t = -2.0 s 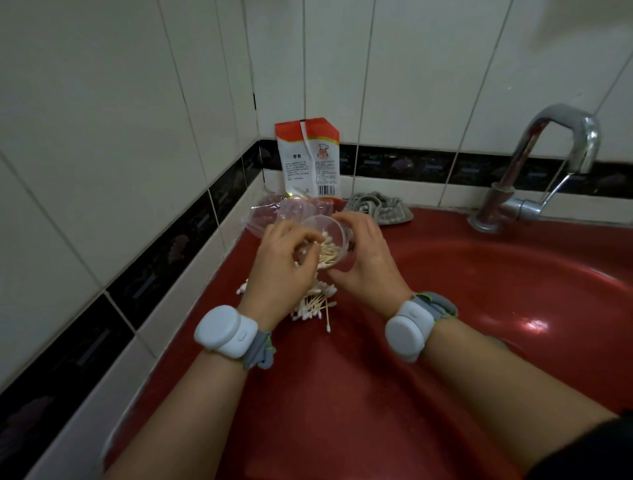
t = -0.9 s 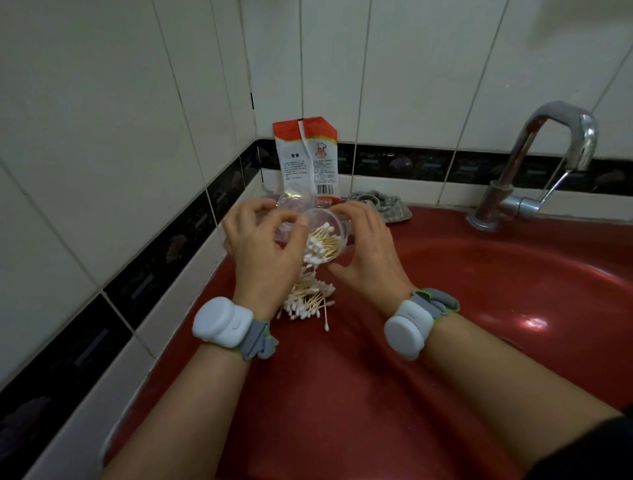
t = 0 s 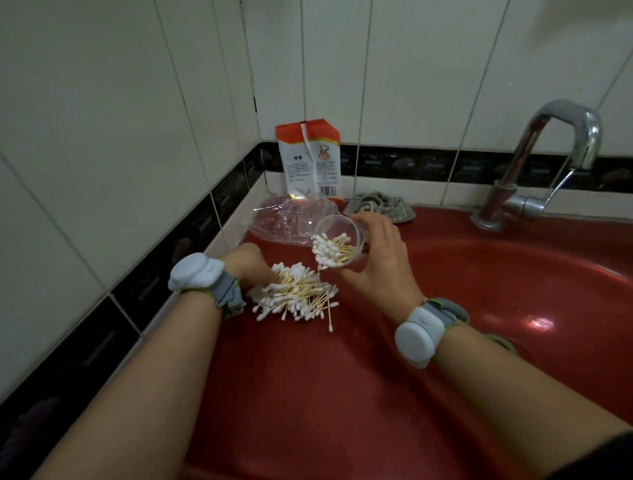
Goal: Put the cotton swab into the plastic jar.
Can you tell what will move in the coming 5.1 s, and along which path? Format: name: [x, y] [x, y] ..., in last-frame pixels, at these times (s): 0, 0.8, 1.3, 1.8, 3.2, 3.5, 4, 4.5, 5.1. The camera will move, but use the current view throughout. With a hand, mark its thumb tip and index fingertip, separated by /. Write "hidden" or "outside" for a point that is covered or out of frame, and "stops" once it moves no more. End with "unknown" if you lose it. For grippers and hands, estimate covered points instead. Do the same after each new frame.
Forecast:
clear plastic jar: [338, 241] [337, 244] [335, 246] [332, 246] [324, 246] [323, 248] [333, 253] [351, 252] [341, 263]
bunch of cotton swabs: hidden [268, 267] [252, 252] [248, 274] [260, 225] [287, 224] [263, 216] [271, 232] [280, 230]
left hand: [280, 282]/[264, 284] [278, 276]/[261, 270] [264, 249]/[262, 250] [262, 276]/[252, 276] [269, 217]/[263, 218] [294, 218]/[292, 223] [272, 209]/[265, 214] [278, 222]/[272, 223] [287, 220]/[280, 221]
right hand: [329, 265]/[349, 217] [327, 267]/[348, 219] [326, 268]/[345, 221] [325, 272]/[342, 223] [318, 271]/[335, 223] [313, 274]/[330, 224] [322, 275]/[343, 231] [333, 270]/[360, 233] [313, 247]/[317, 246]

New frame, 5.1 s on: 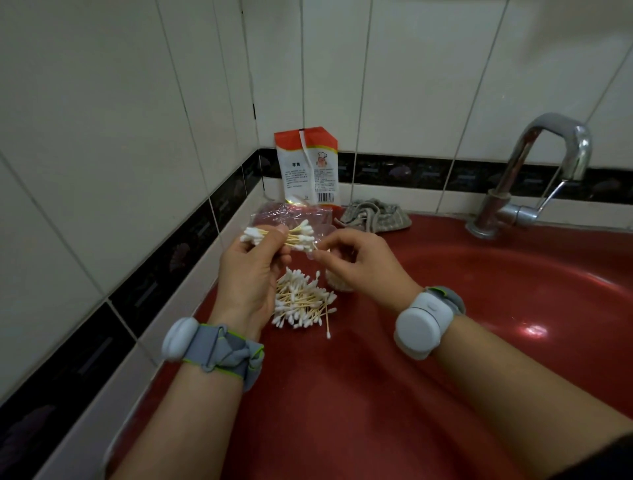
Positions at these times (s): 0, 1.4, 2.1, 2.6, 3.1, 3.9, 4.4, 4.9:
clear plastic jar: [339, 273] [339, 273] [338, 255] [326, 252] [327, 255] [336, 249] [333, 249] [325, 246]
bunch of cotton swabs: [280, 237] [291, 250] [280, 246] [302, 244] hidden hidden hidden hidden
left hand: [286, 226]/[280, 228] [298, 244]/[293, 243] [286, 240]/[282, 241] [309, 235]/[307, 237] [308, 224]/[274, 199] [310, 274]/[330, 258] [320, 246]/[326, 235] [297, 233]/[292, 207]
right hand: [312, 254]/[315, 253] [340, 223]/[328, 204] [336, 275]/[345, 230] [328, 275]/[331, 224] [323, 277]/[321, 226] [329, 270]/[333, 222] stops

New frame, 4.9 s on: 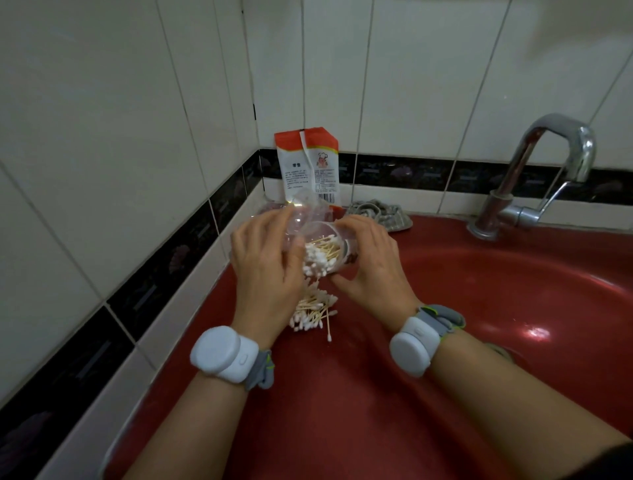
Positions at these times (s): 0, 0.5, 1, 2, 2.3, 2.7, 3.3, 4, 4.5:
clear plastic jar: [325, 248] [334, 241] [338, 245] [333, 247] [333, 248] [332, 248] [331, 248] [323, 249] [316, 257]
bunch of cotton swabs: hidden hidden hidden [261, 276] [256, 279] [253, 281] [235, 245] [292, 239] [303, 249]
left hand: [297, 234]/[292, 208] [265, 269]/[247, 295] [287, 295]/[275, 298] [268, 283]/[266, 285] [269, 283]/[260, 291] [264, 291]/[261, 296] [254, 243]/[255, 245] [314, 227]/[306, 231] [297, 217]/[297, 195]
right hand: [329, 272]/[337, 221] [334, 266]/[347, 212] [336, 270]/[350, 217] [333, 272]/[343, 220] [331, 272]/[343, 220] [331, 273]/[343, 221] [332, 273]/[344, 220] [319, 273]/[327, 220] [311, 282]/[319, 226]

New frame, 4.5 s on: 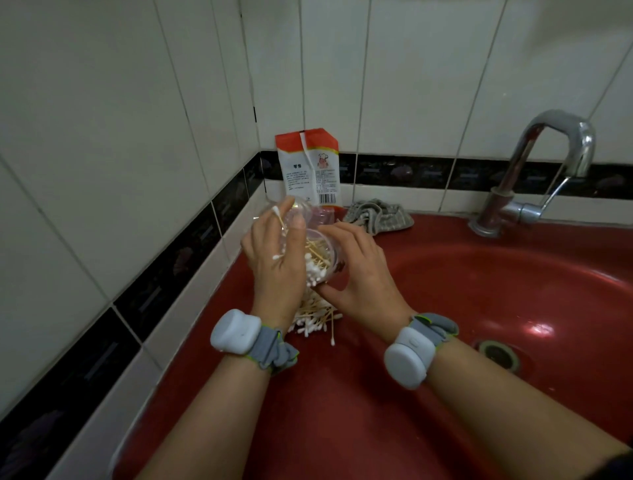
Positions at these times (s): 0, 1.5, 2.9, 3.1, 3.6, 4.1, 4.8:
clear plastic jar: [318, 257] [319, 257] [325, 257] [330, 250] [344, 245] [343, 251] [345, 251]
left hand: [299, 218]/[298, 196] [296, 234]/[292, 202] [309, 236]/[304, 211] [316, 235]/[295, 196] [311, 303]/[303, 296] [314, 300]/[304, 283] [294, 270]/[287, 271]
right hand: [313, 282]/[320, 226] [317, 280]/[323, 227] [318, 281]/[326, 229] [325, 277]/[333, 223] [341, 272]/[355, 223] [338, 276]/[353, 228] [341, 276]/[355, 229]

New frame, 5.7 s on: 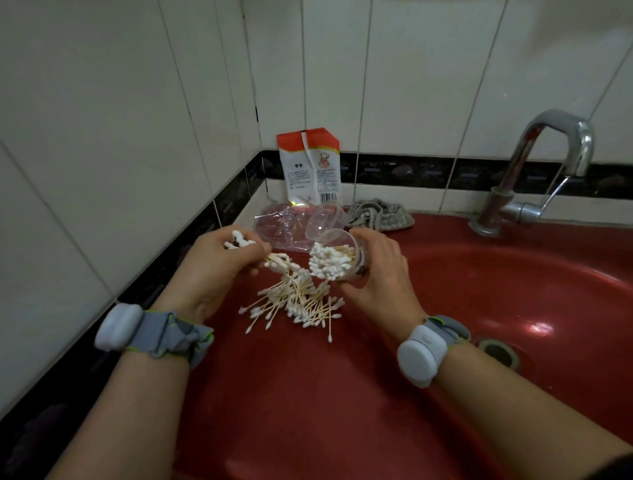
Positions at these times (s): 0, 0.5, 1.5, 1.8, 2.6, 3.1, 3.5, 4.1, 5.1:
clear plastic jar: [337, 255] [336, 257] [331, 255] [327, 260] [326, 264] [330, 256] [323, 263] [326, 259] [333, 250]
bunch of cotton swabs: [261, 252] [263, 269] [295, 247] [307, 251] hidden hidden hidden hidden hidden
left hand: [268, 250]/[265, 251] [272, 262]/[269, 265] [302, 239]/[299, 243] [318, 242]/[314, 248] [313, 236]/[308, 216] [307, 262]/[306, 242] [311, 240]/[310, 226] [312, 246]/[300, 201] [256, 242]/[255, 235]
right hand: [336, 280]/[348, 231] [337, 283]/[346, 233] [329, 282]/[340, 232] [325, 286]/[334, 235] [321, 289]/[328, 238] [325, 282]/[339, 232] [321, 289]/[327, 237] [322, 284]/[331, 230] [329, 277]/[342, 227]

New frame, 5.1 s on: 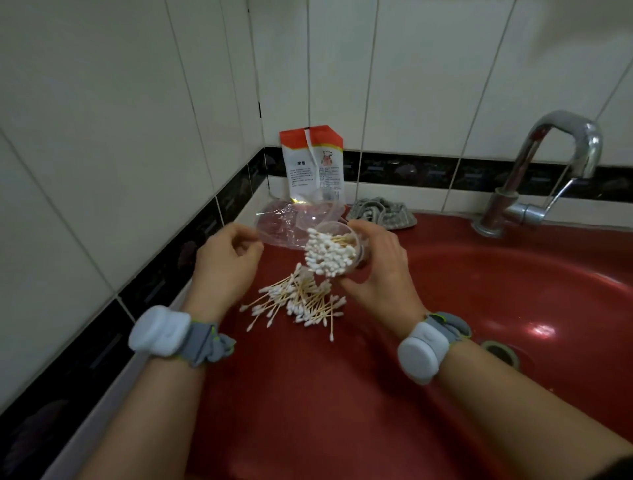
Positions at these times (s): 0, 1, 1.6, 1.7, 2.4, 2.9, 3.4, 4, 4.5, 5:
clear plastic jar: [336, 248] [341, 256] [335, 259] [335, 259] [328, 262] [322, 269] [317, 272] [316, 276] [317, 272] [349, 245]
bunch of cotton swabs: hidden hidden [263, 293] [262, 289] [247, 259] [272, 240] [304, 261] hidden hidden hidden
left hand: [260, 239]/[258, 233] [263, 304]/[261, 297] [268, 303]/[269, 311] [265, 298]/[269, 305] [262, 255]/[267, 252] [290, 237]/[288, 239] [270, 210]/[283, 199] [282, 194]/[268, 178] [274, 198]/[254, 179] [327, 294]/[314, 295]
right hand: [333, 276]/[347, 225] [333, 282]/[351, 232] [329, 286]/[345, 234] [330, 287]/[345, 235] [328, 289]/[341, 237] [326, 292]/[330, 238] [319, 297]/[325, 242] [313, 300]/[314, 246] [320, 294]/[322, 242] [338, 269]/[359, 225]

